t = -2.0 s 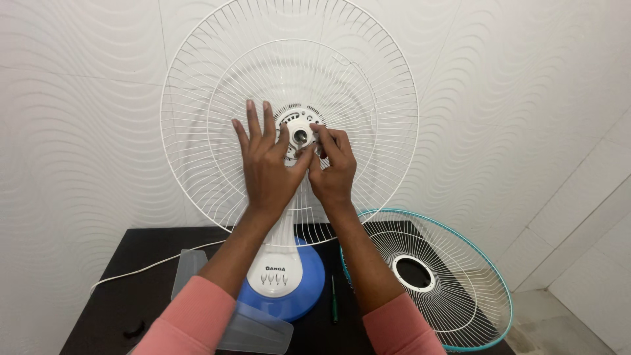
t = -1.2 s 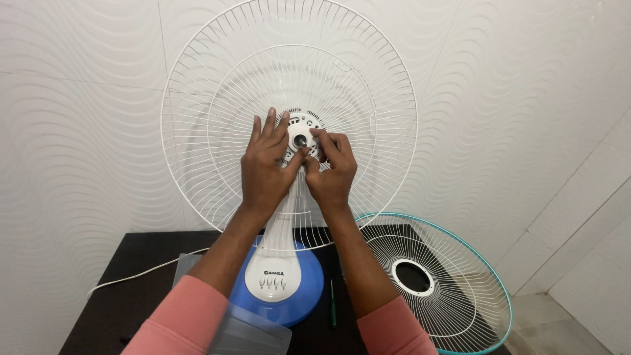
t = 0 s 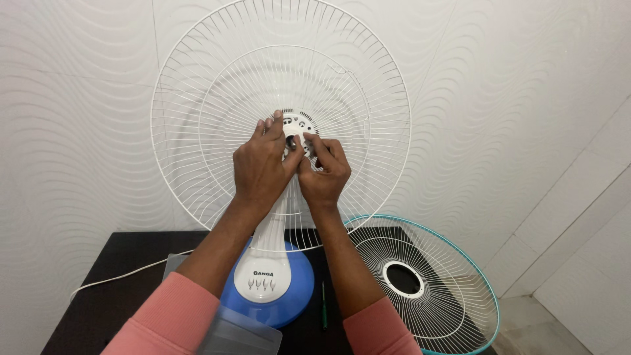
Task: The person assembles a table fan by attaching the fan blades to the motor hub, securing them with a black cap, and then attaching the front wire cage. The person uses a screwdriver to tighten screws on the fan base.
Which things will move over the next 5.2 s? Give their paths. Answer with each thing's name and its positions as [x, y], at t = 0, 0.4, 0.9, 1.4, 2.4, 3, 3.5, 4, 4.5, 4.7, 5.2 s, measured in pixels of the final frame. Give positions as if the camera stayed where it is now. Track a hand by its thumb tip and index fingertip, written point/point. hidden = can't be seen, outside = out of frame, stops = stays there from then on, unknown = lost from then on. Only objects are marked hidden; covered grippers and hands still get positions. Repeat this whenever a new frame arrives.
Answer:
translucent three-blade fan propeller: [219, 319] [219, 319] [219, 319] [219, 319] outside outside outside [240, 275] [146, 347] outside [286, 271]
left hand: [297, 138]/[278, 116] [300, 143]/[282, 116] [260, 177]/[246, 139] [207, 212]/[199, 188] [169, 342]/[180, 314] [147, 332]/[137, 321] [167, 244]/[172, 224] [227, 216]/[226, 212] [196, 221]/[191, 199] [215, 260]/[221, 223] [236, 236]/[230, 226]
right hand: [303, 153]/[306, 133] [300, 155]/[308, 132] [296, 168]/[306, 134] [300, 182]/[315, 146] [226, 337]/[228, 299] [240, 329]/[243, 293] [275, 246]/[278, 209] [274, 225]/[286, 195] [201, 299]/[228, 221] [207, 316]/[244, 224] [324, 206]/[308, 188]

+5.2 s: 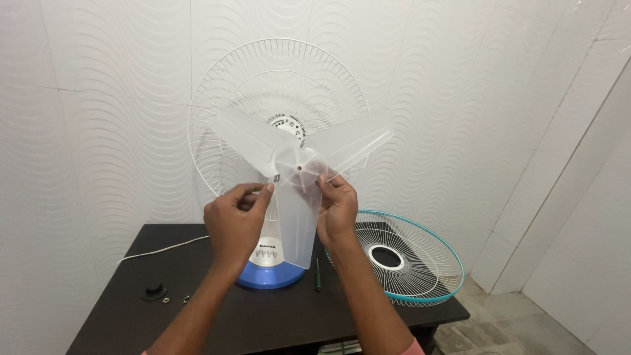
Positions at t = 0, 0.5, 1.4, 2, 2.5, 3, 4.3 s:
translucent three-blade fan propeller: [299, 169] [304, 148] [305, 137] [303, 138] [302, 141] [301, 138] [297, 130]
black round blade cap: [154, 291] [154, 291] [154, 291] hidden hidden hidden [175, 279]
left hand: [267, 192]/[262, 190] [295, 154]/[289, 152] [294, 145]/[290, 145] [292, 145]/[287, 143] [292, 146]/[287, 146] [293, 146]/[284, 158] [189, 277]/[172, 275]
right hand: [321, 177]/[311, 167] [316, 153]/[312, 150] [309, 147]/[315, 137] [306, 148]/[314, 137] [306, 149]/[320, 141] [305, 151]/[329, 143] [263, 258]/[261, 251]

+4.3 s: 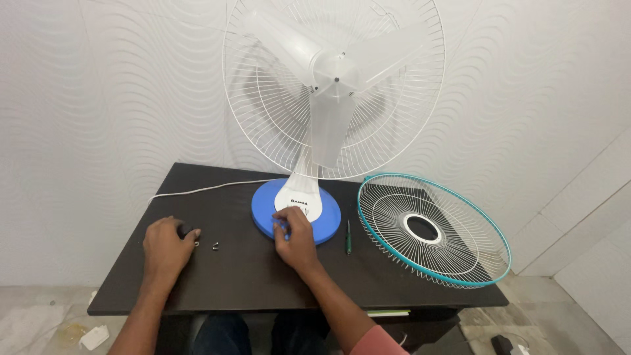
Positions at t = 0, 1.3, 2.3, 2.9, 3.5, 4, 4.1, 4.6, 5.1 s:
black round blade cap: [183, 231] [289, 215] [308, 161] [334, 83] stops
left hand: [198, 231]/[181, 226] [137, 222]/[159, 212] [263, 180]/[260, 169] [307, 116]/[301, 112] [321, 121]/[311, 71] [329, 117]/[326, 65] stops
right hand: [276, 223]/[275, 215] [295, 221]/[292, 202] [303, 176]/[316, 157] [324, 94]/[337, 78] [332, 98]/[336, 83] [323, 95]/[340, 94] [325, 99]/[340, 88] [329, 98]/[333, 82] [331, 96]/[328, 77]

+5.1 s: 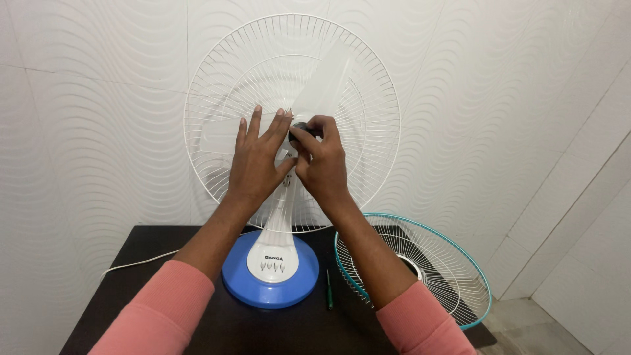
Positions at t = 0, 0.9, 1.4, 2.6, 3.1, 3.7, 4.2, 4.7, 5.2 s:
right hand: [297, 143]/[292, 125] [306, 146]/[300, 127] [301, 156]/[304, 114] [296, 144]/[308, 124] [298, 145]/[308, 126] [298, 150]/[304, 131] [299, 148]/[294, 130] [297, 154]/[303, 131] [294, 146]/[297, 133]

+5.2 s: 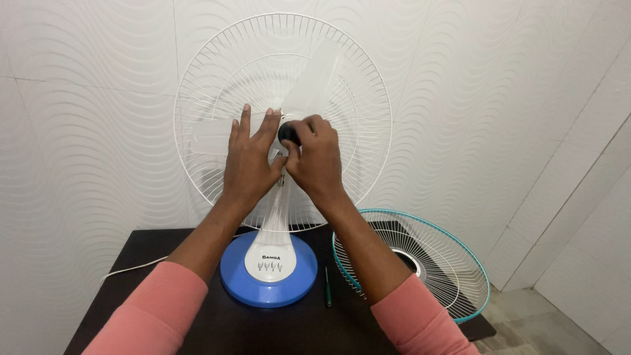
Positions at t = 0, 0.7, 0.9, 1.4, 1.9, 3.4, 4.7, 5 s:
left hand: [284, 158]/[278, 114] [282, 156]/[279, 114] [285, 160]/[277, 115] [278, 167]/[270, 145] [259, 160]/[256, 151] [277, 122]/[275, 128] [276, 120]/[278, 139] [280, 121]/[272, 150]
right hand: [287, 144]/[289, 132] [284, 148]/[291, 131] [290, 147]/[284, 130] [292, 147]/[289, 127] [287, 150]/[293, 131] [284, 158]/[289, 134] [282, 144]/[289, 132] [290, 141]/[289, 134]

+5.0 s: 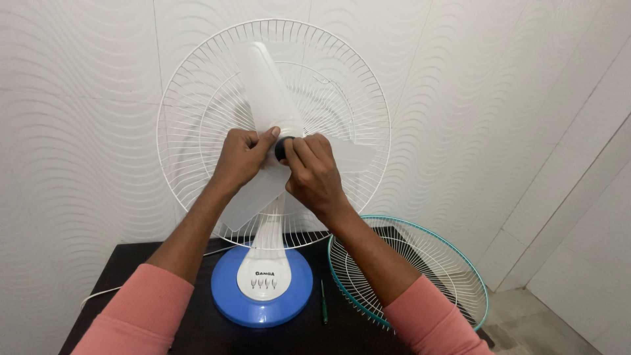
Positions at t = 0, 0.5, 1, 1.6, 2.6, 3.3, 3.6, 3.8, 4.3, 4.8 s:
black round blade cap: [287, 150] [287, 147] [286, 144] [286, 149] [290, 149] [289, 141] [289, 133] stops
green-handled screwdriver: [323, 304] [323, 304] [323, 304] [323, 304] [323, 304] [323, 304] [323, 304] [323, 304] [334, 290] [340, 298]
left hand: [277, 131]/[268, 161] [274, 125]/[272, 154] [276, 127]/[278, 153] [278, 130]/[270, 161] [282, 130]/[274, 161] [240, 170]/[231, 157] [230, 223]/[216, 198] [241, 270]/[234, 245] [260, 313]/[255, 288] [253, 318]/[252, 302]
right hand: [288, 153]/[287, 146] [277, 155]/[300, 146] [277, 146]/[286, 147] [283, 153]/[285, 155] [283, 152]/[288, 156] [289, 170]/[294, 132] [296, 201]/[306, 164] [310, 239]/[315, 216] [328, 293]/[333, 277] [339, 295]/[345, 283]

